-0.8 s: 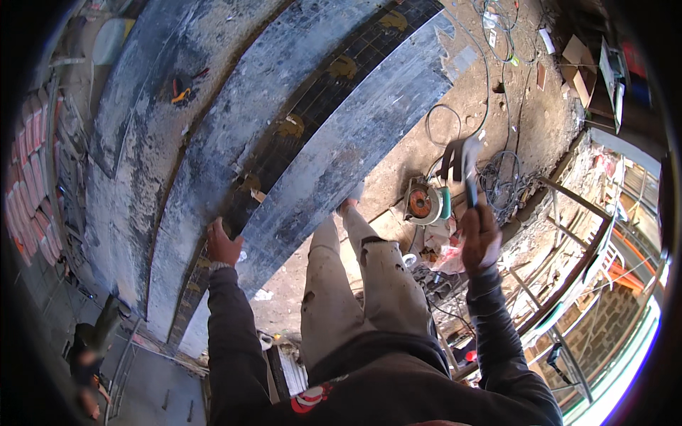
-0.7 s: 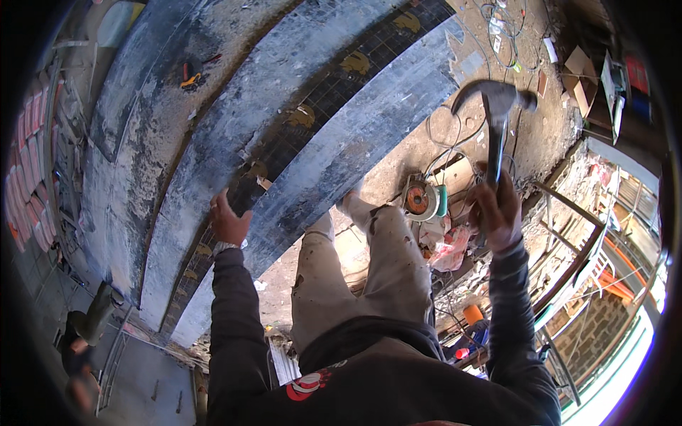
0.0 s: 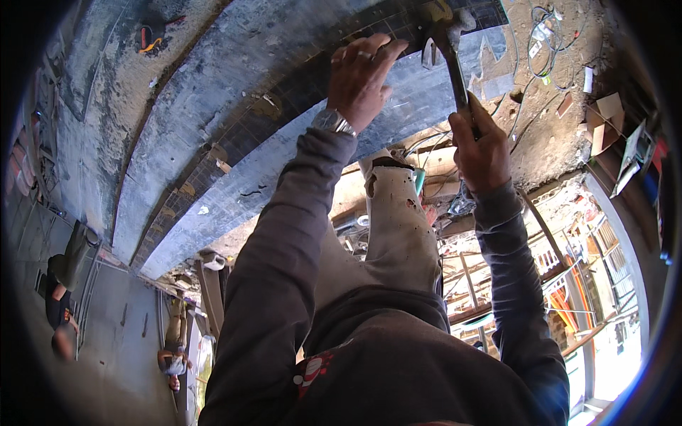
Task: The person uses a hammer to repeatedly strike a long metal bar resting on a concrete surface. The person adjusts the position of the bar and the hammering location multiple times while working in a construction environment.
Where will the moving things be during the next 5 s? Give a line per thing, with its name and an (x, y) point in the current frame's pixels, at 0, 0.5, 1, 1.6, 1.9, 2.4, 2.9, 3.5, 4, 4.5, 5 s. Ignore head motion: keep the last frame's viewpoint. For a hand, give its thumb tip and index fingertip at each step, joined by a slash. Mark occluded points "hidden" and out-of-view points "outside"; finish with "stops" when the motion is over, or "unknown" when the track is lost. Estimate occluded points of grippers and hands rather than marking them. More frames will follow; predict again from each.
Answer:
claw hammer: (453, 66) (453, 86) (469, 68) (448, 24) (435, 11) (309, 115) (319, 113) (223, 222) (180, 226) (166, 226) (170, 222)
left hand: (387, 86)/(403, 49) (414, 79)/(445, 51) (425, 61)/(445, 35) (425, 74)/(434, 31) (403, 57)/(380, 31) (300, 199)/(298, 197) (164, 215)/(162, 214) (159, 218)/(159, 218) (163, 216)/(161, 220) (168, 212)/(167, 212) (173, 211)/(172, 215)
right hand: (456, 118)/(462, 98) (464, 135)/(466, 114) (510, 168)/(531, 95) unknown

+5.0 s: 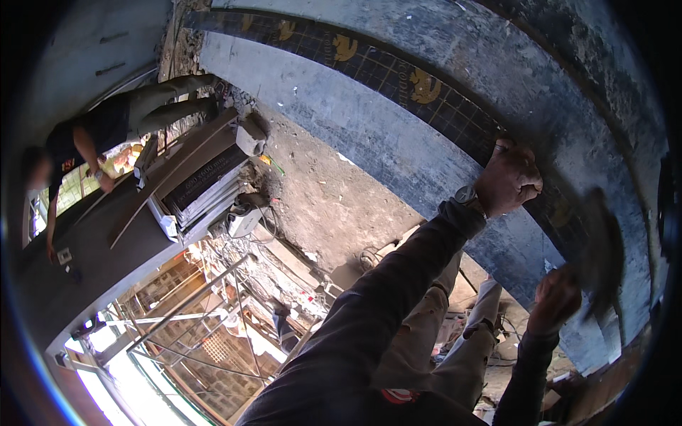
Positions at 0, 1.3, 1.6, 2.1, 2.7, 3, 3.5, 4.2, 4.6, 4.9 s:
claw hammer: (588, 266) (563, 261) (550, 234) (620, 317) (605, 319) (603, 252) (573, 231) (574, 249) (565, 274) (545, 303)
left hand: (536, 191)/(533, 192) (530, 121)/(536, 86) (529, 125)/(534, 89) (528, 127)/(528, 93) (526, 124)/(526, 92) (529, 122)/(529, 90) (527, 126)/(528, 96) (528, 126)/(528, 100) (525, 145)/(533, 129) (514, 174)/(516, 173)
right hand: (550, 269)/(545, 277) (534, 272)/(536, 277) (551, 254)/(544, 265) (570, 269)/(559, 280) (567, 280)/(547, 287) (564, 249)/(550, 266) (556, 254)/(549, 267) (552, 252)/(543, 260) (544, 280)/(549, 276) (538, 315)/(543, 321)

